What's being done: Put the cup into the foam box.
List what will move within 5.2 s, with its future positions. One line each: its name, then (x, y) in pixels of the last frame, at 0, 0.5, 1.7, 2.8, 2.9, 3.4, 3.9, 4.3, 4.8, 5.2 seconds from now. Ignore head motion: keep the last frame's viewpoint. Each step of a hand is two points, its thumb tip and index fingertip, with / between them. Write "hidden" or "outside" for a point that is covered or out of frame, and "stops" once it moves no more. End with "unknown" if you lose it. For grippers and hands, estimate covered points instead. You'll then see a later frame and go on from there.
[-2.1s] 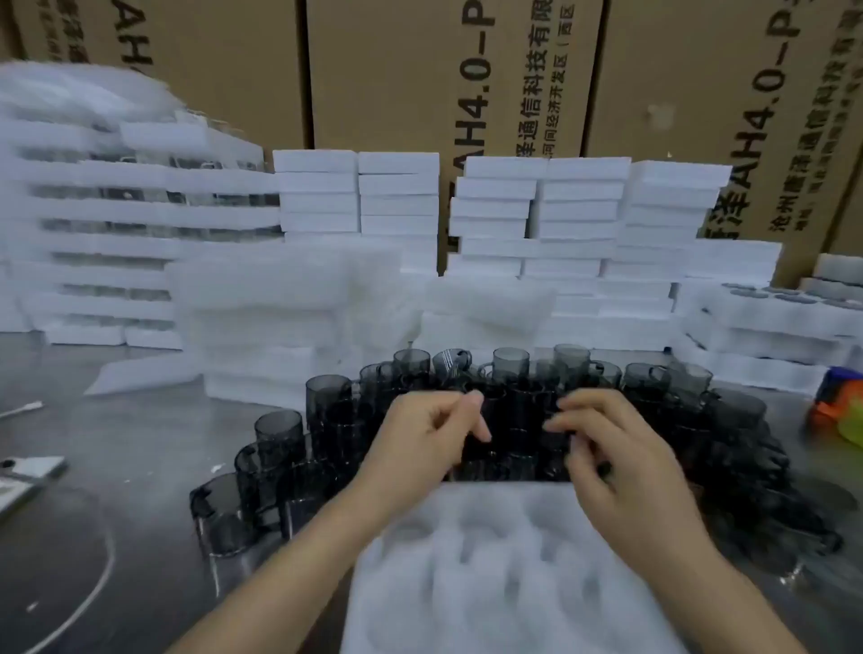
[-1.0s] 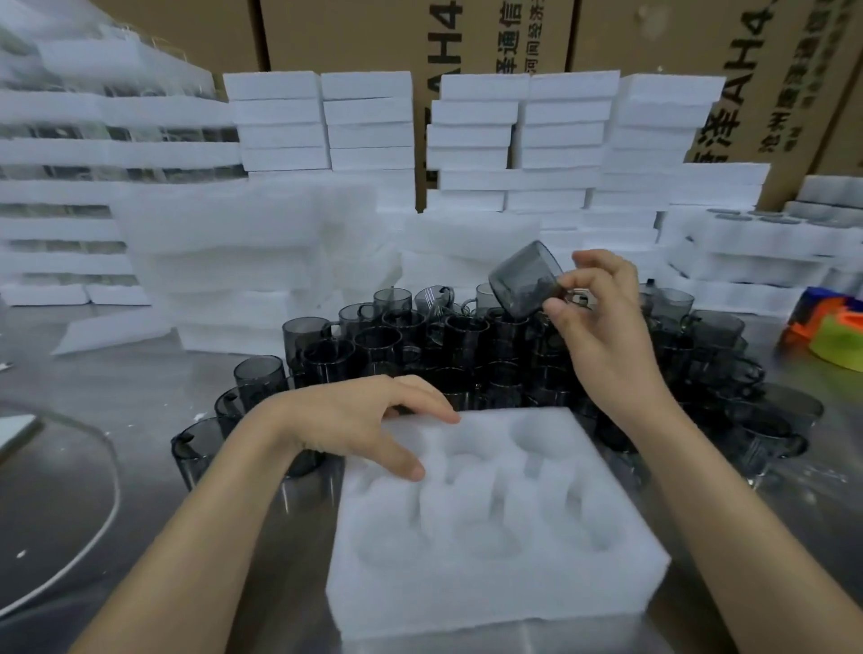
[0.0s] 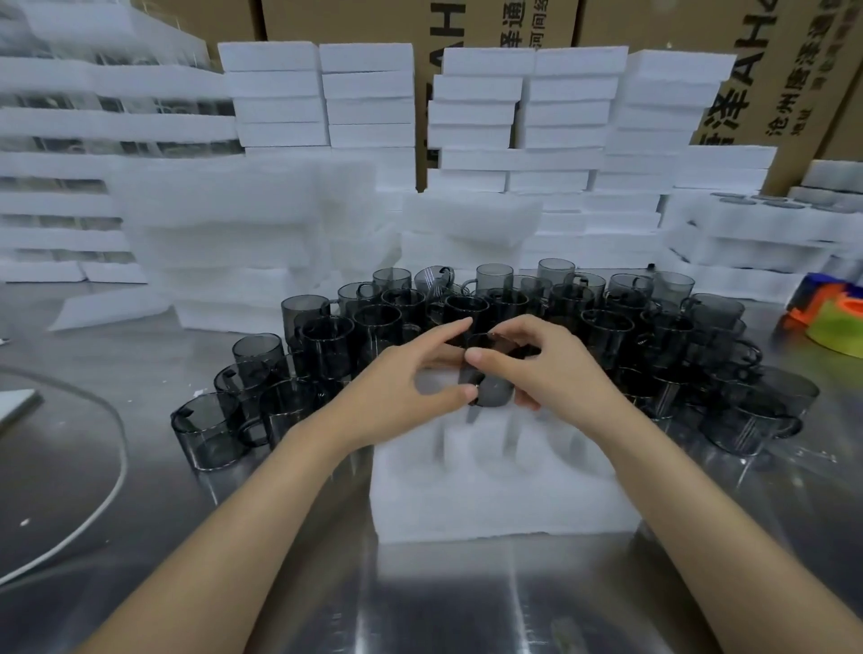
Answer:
smoky glass cup: (491, 371) (484, 387) stops
smoky glass cup: hidden hidden (511, 280) (431, 367) (426, 369) (417, 376) (415, 395) (418, 395) (426, 389) (426, 389)
left hand: (474, 387)/(475, 314) (475, 406)/(478, 364) (440, 318)/(440, 283) (431, 347)/(413, 372) (423, 339)/(408, 340) (404, 335)/(410, 332) (402, 368)/(428, 365) (400, 374)/(430, 370) (405, 372)/(431, 373) (404, 357)/(404, 366)
right hand: (466, 350)/(483, 335) (468, 394)/(465, 374) (524, 310)/(518, 302) (442, 368)/(447, 358) (437, 373)/(447, 364) (423, 380)/(435, 371) (413, 402)/(435, 406) (450, 377)/(443, 380) (609, 338)/(598, 317) (633, 352)/(606, 316)

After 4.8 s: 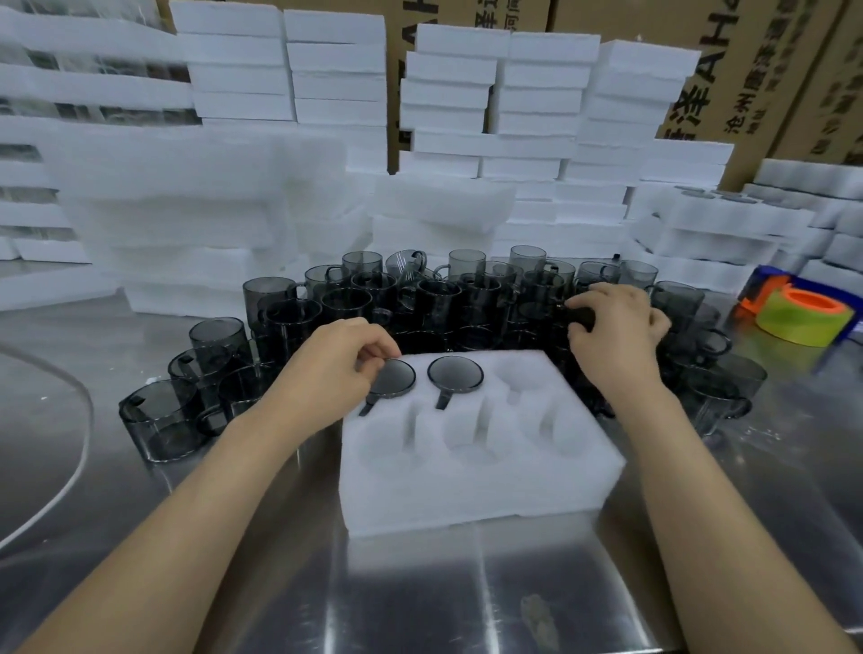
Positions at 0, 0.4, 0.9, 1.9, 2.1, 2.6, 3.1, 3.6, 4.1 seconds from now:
smoky glass cup: (580, 328) (580, 329) (574, 272) (522, 358) (521, 363) (519, 374) (527, 370) stops
left hand: (376, 358)/(402, 358) (375, 342)/(375, 352) (369, 353)/(366, 349) (385, 347)/(391, 366) (384, 344)/(390, 365) (385, 344)/(389, 366) (395, 359)/(406, 366) (382, 363)/(428, 366) (378, 346)/(421, 346)
right hand: (578, 324)/(568, 303) (601, 338)/(576, 303) (567, 253)/(580, 234) (516, 359)/(508, 332) (515, 372)/(508, 347) (510, 369)/(516, 390) (568, 340)/(570, 328) (570, 348)/(555, 351) (587, 313)/(576, 313)

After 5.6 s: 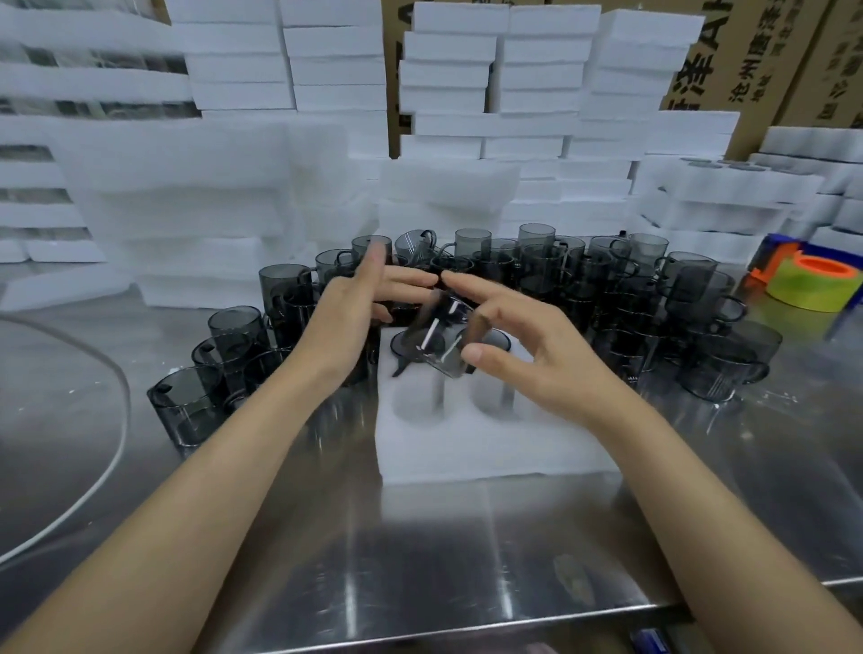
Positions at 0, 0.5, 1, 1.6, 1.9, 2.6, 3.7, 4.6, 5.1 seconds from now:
smoky glass cup: (445, 332) (430, 373) (422, 388) (420, 398) (439, 394) (439, 394) (439, 394) (439, 394) hidden
smoky glass cup: hidden hidden hidden hidden (619, 325) (624, 300) (485, 329) (509, 380) (502, 391)
left hand: (378, 237)/(438, 284) (413, 274)/(391, 337) (418, 294)/(382, 352) (428, 298)/(386, 354) (478, 350)/(490, 361) (512, 376)/(508, 319) (528, 370)/(482, 301) (527, 397)/(493, 351) (524, 417)/(483, 383)
right hand: (460, 353)/(467, 352) (442, 392)/(422, 372) (435, 408)/(425, 391) (428, 404)/(416, 418) (600, 294)/(597, 308) (622, 268)/(623, 303) (489, 354)/(485, 286) (512, 380)/(497, 348) (502, 387)/(487, 371)

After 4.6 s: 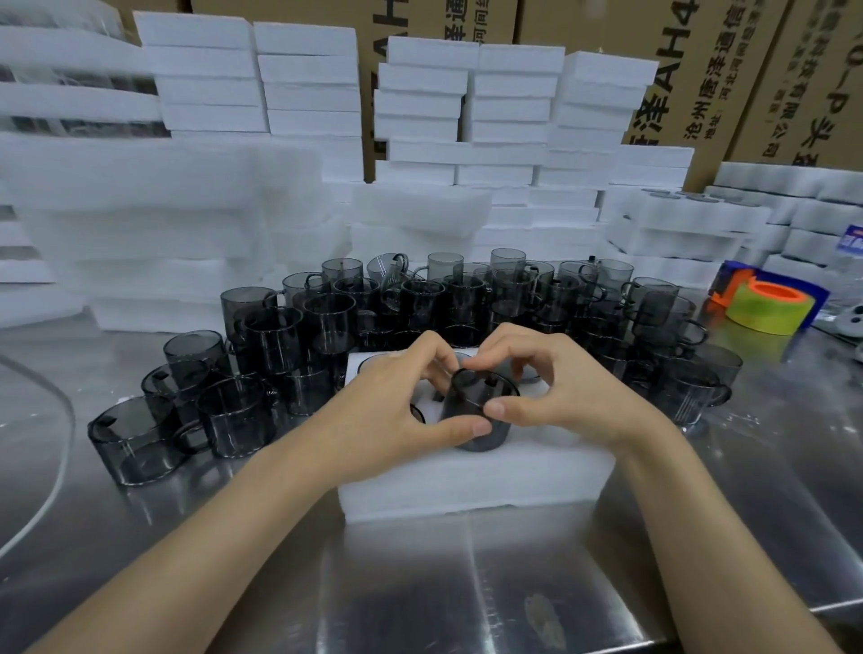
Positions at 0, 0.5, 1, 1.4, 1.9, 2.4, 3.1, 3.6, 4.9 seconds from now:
smoky glass cup: (454, 361) (454, 361) (454, 361) (454, 361) (454, 361) (454, 361) (454, 361) (454, 361) (469, 372)
smoky glass cup: (375, 365) (375, 365) (375, 365) (375, 365) (375, 365) (375, 365) (375, 365) (375, 365) (397, 364)
smoky glass cup: (413, 415) hidden hidden hidden hidden hidden hidden hidden (396, 428)
smoky glass cup: (477, 409) (470, 420) (474, 428) (473, 426) (473, 426) (473, 426) (473, 426) (473, 426) (485, 433)
smoky glass cup: hidden hidden (637, 370) (613, 319) (541, 302) (555, 400) (555, 405) (550, 403) hidden
left hand: (495, 427)/(461, 379) (492, 447)/(451, 411) (494, 459)/(507, 399) (500, 444)/(497, 412) (492, 441)/(507, 397) (494, 437)/(502, 399) (491, 437)/(494, 409) (489, 433)/(494, 409) (371, 301)/(422, 313)
right hand: (480, 409)/(465, 376) (470, 416)/(455, 399) (610, 369)/(618, 358) (618, 311)/(620, 306) (567, 302)/(562, 294) (530, 349)/(574, 376) (536, 407)/(558, 394) (523, 428)/(574, 429) (498, 519)/(494, 464)

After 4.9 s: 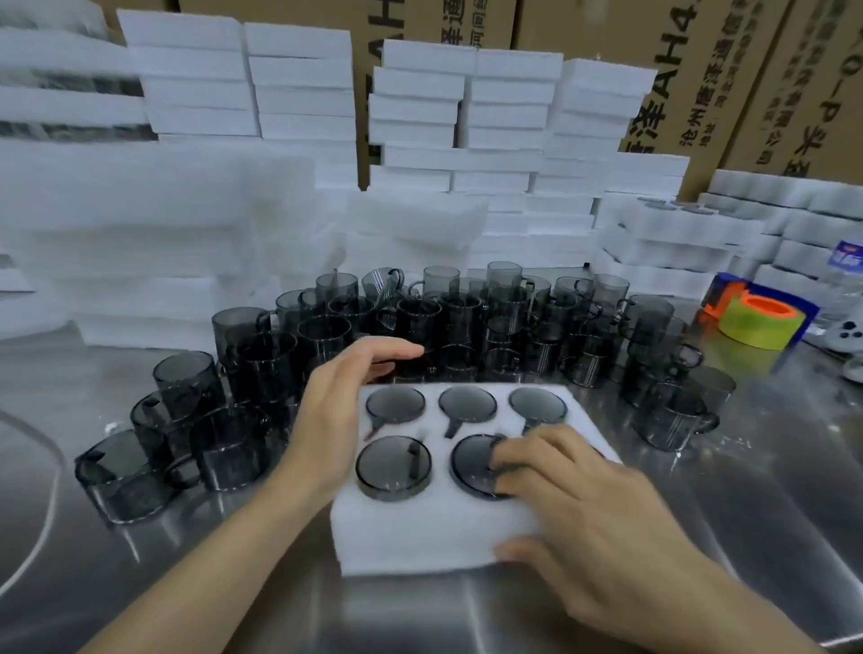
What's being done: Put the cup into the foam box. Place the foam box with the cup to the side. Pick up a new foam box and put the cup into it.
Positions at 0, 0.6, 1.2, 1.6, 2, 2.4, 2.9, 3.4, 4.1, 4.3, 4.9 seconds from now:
white foam box with six holes: (475, 479) (582, 198) (525, 264) (531, 275) stops
smoky glass cup: (467, 405) (583, 169) (528, 249) (530, 253) (532, 257) stops
smoky glass cup: (395, 406) (543, 176) (500, 248) stops
smoky glass cup: (537, 406) hidden hidden hidden hidden (568, 267) stops
smoky glass cup: (394, 467) (542, 188) (498, 259) stops
smoky glass cup: (483, 465) (586, 179) (529, 259) (530, 263) (531, 267) stops
white foam box with six holes: (417, 220) (417, 220) (417, 220) (417, 220) (399, 143) (460, 368) (479, 470) (478, 481) (481, 458) (480, 438) (523, 479)
smoky glass cup: hidden hidden hidden hidden hidden hidden hidden (555, 356) (565, 299) (579, 296) (632, 287)
left hand: (368, 337)/(420, 347) (496, 408)/(506, 369) (487, 397)/(493, 365) (491, 387)/(493, 345) (481, 370)/(484, 333) unknown
right hand: (497, 563)/(493, 505) (611, 205)/(592, 186) (547, 281)/(540, 271) (415, 208)/(418, 195) (445, 166)/(434, 143) (569, 440)/(520, 408) (557, 528)/(507, 508) (541, 336)/(532, 331) (569, 329)/(580, 324) (580, 325)/(590, 326) (635, 309)/(631, 299)

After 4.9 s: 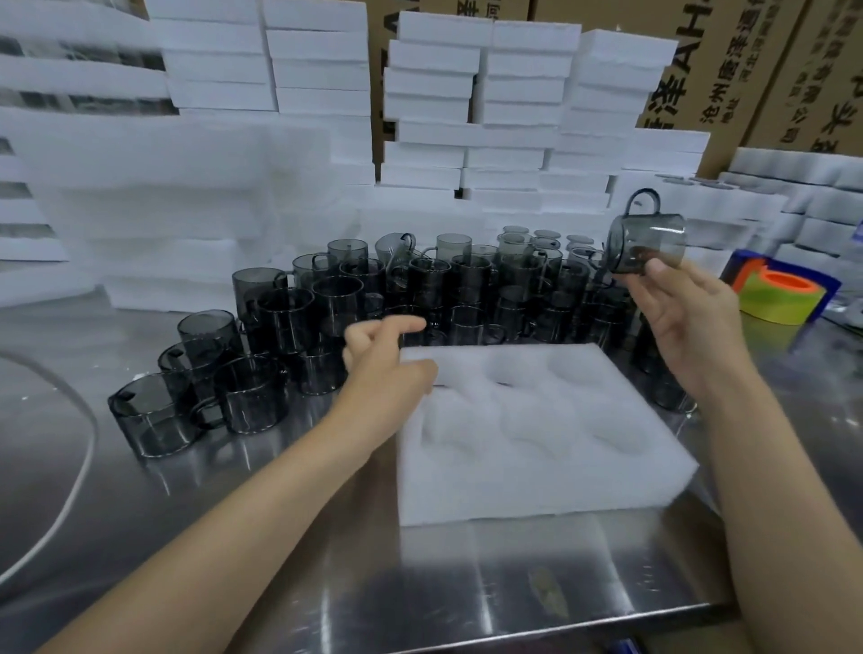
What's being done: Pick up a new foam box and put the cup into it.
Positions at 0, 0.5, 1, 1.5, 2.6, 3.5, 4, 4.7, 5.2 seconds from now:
white foam box with six holes: (533, 429) (516, 387) stops
smoky glass cup: (646, 244) (503, 217) (448, 309) (440, 327) (439, 339) stops
smoky glass cup: hidden hidden (340, 304) (340, 304) (384, 277) (423, 296) (457, 300) (493, 319) (503, 327)
left hand: (415, 370)/(427, 318) (412, 358)/(423, 315) (412, 359)/(444, 335) (416, 349)/(410, 303) (400, 297)/(363, 205) (452, 338)/(385, 279) (453, 343)/(454, 327) (372, 308)/(334, 260) (346, 320)/(340, 300)
right hand: (648, 266)/(644, 256) (509, 221)/(532, 190) (464, 331)/(433, 291) (432, 348)/(415, 303) (448, 309)/(436, 253) (455, 305)/(440, 268) (474, 268)/(457, 267) (489, 322)/(476, 299) (481, 334)/(495, 312)

